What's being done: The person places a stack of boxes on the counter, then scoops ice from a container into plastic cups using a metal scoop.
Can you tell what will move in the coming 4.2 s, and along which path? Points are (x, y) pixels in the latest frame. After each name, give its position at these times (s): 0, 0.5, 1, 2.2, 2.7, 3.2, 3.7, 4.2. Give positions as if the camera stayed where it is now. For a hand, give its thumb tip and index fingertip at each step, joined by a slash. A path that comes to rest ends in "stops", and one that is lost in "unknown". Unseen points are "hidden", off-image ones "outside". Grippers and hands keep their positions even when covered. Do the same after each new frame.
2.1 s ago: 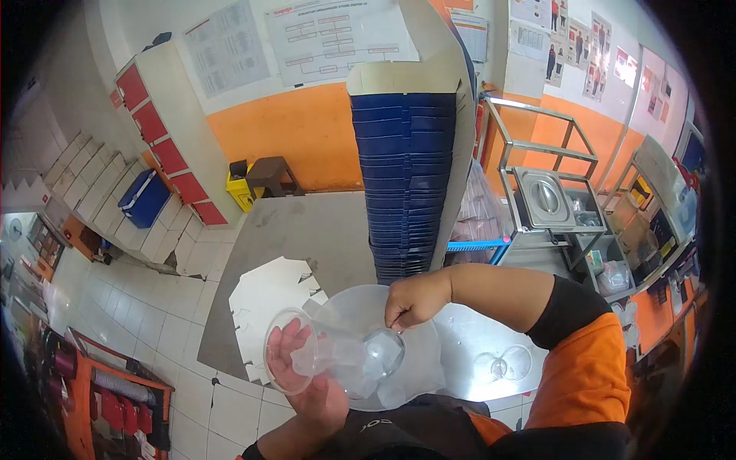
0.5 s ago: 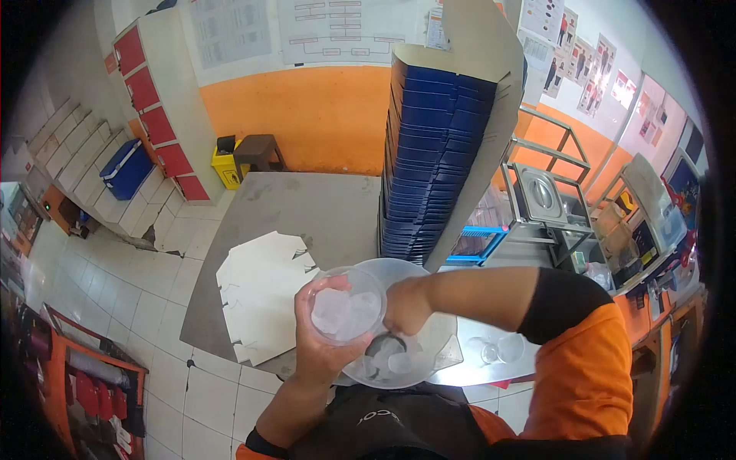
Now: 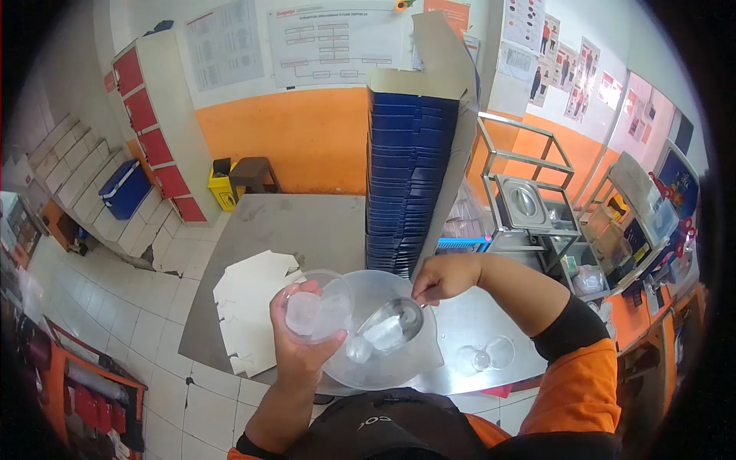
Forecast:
metal ice scoop: (393, 323) (431, 282) (502, 295) (604, 294) (576, 322) (584, 310) hidden hidden
clear plastic cup: (315, 309) (347, 315) (370, 329) (554, 318) (557, 325) stops
clear plastic cup: (496, 353) (496, 353) (496, 353) (496, 353) (496, 355) (489, 410) (328, 415) (324, 350)
left hand: (344, 336)/(296, 285) (370, 343)/(325, 298) (399, 361)/(355, 308) (572, 347)/(570, 301) (498, 379)/(503, 344) (472, 430)/(470, 377) (336, 442)/(312, 379) (337, 399)/(315, 338)
right hand: (420, 305)/(422, 310) (479, 255)/(479, 260) (575, 298)/(573, 294) (580, 326)/(586, 318) (551, 327)/(558, 326) (562, 328)/(563, 324) (399, 329)/(397, 320) (372, 324)/(370, 323)

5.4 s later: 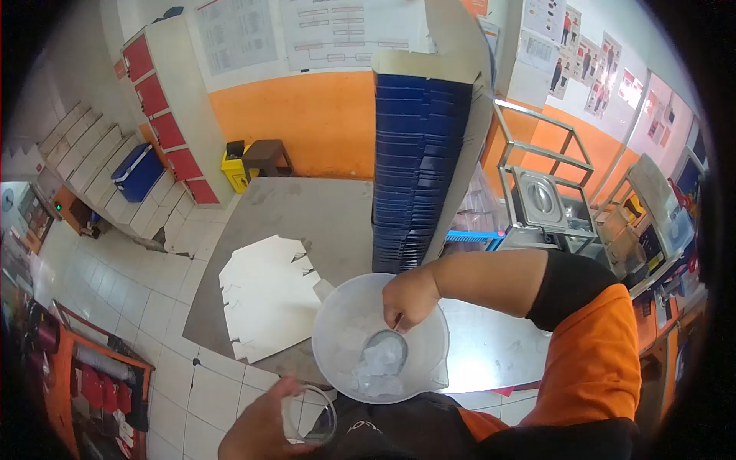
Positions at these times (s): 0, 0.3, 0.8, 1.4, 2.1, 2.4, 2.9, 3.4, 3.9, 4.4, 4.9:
metal ice scoop: (386, 348) (393, 348) (347, 396) (361, 372) (372, 352) (370, 357) (358, 354) (348, 358) (366, 337) (357, 348) (348, 358)
clear plastic cup: (308, 416) (344, 411) (348, 417) (336, 410) (319, 412) (324, 413) (320, 411) (307, 413) (312, 415) (295, 418) (293, 418)
left hand: (315, 445)/(301, 380) (353, 436)/(319, 376) (356, 438)/(326, 381) (343, 428)/(317, 376) (335, 434)/(296, 379) (340, 439)/(290, 382) (335, 436)/(279, 388) (324, 436)/(263, 390) (328, 439)/(267, 390) (316, 442)/(250, 396) (311, 440)/(249, 394)
right hand: (403, 334)/(399, 330) (418, 330)/(416, 328) (414, 379)/(421, 373) (403, 358)/(404, 357) (399, 339)/(397, 336) (409, 341)/(403, 336) (394, 372)/(403, 364) (365, 344)/(366, 337) (397, 317)/(393, 313) (345, 344)/(350, 338) (366, 345)/(372, 342)

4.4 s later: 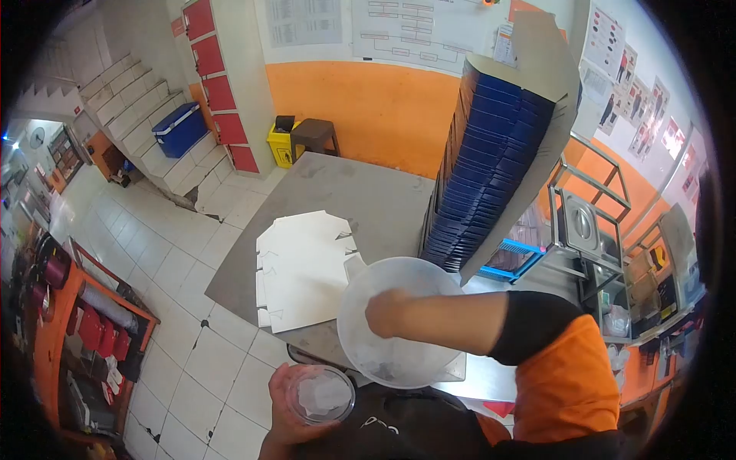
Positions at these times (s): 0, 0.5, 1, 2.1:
metal ice scoop: (406, 330) (394, 340) (427, 310) (416, 338)
clear plastic cup: (322, 396) (316, 393) (329, 393) (340, 395)
left hand: (343, 423)/(285, 365) (337, 420)/(283, 362) (347, 425)/(295, 360) (354, 417)/(317, 361)
right hand: (388, 327)/(393, 322) (416, 329)/(420, 326) (451, 318)/(454, 313) (452, 314)/(441, 312)

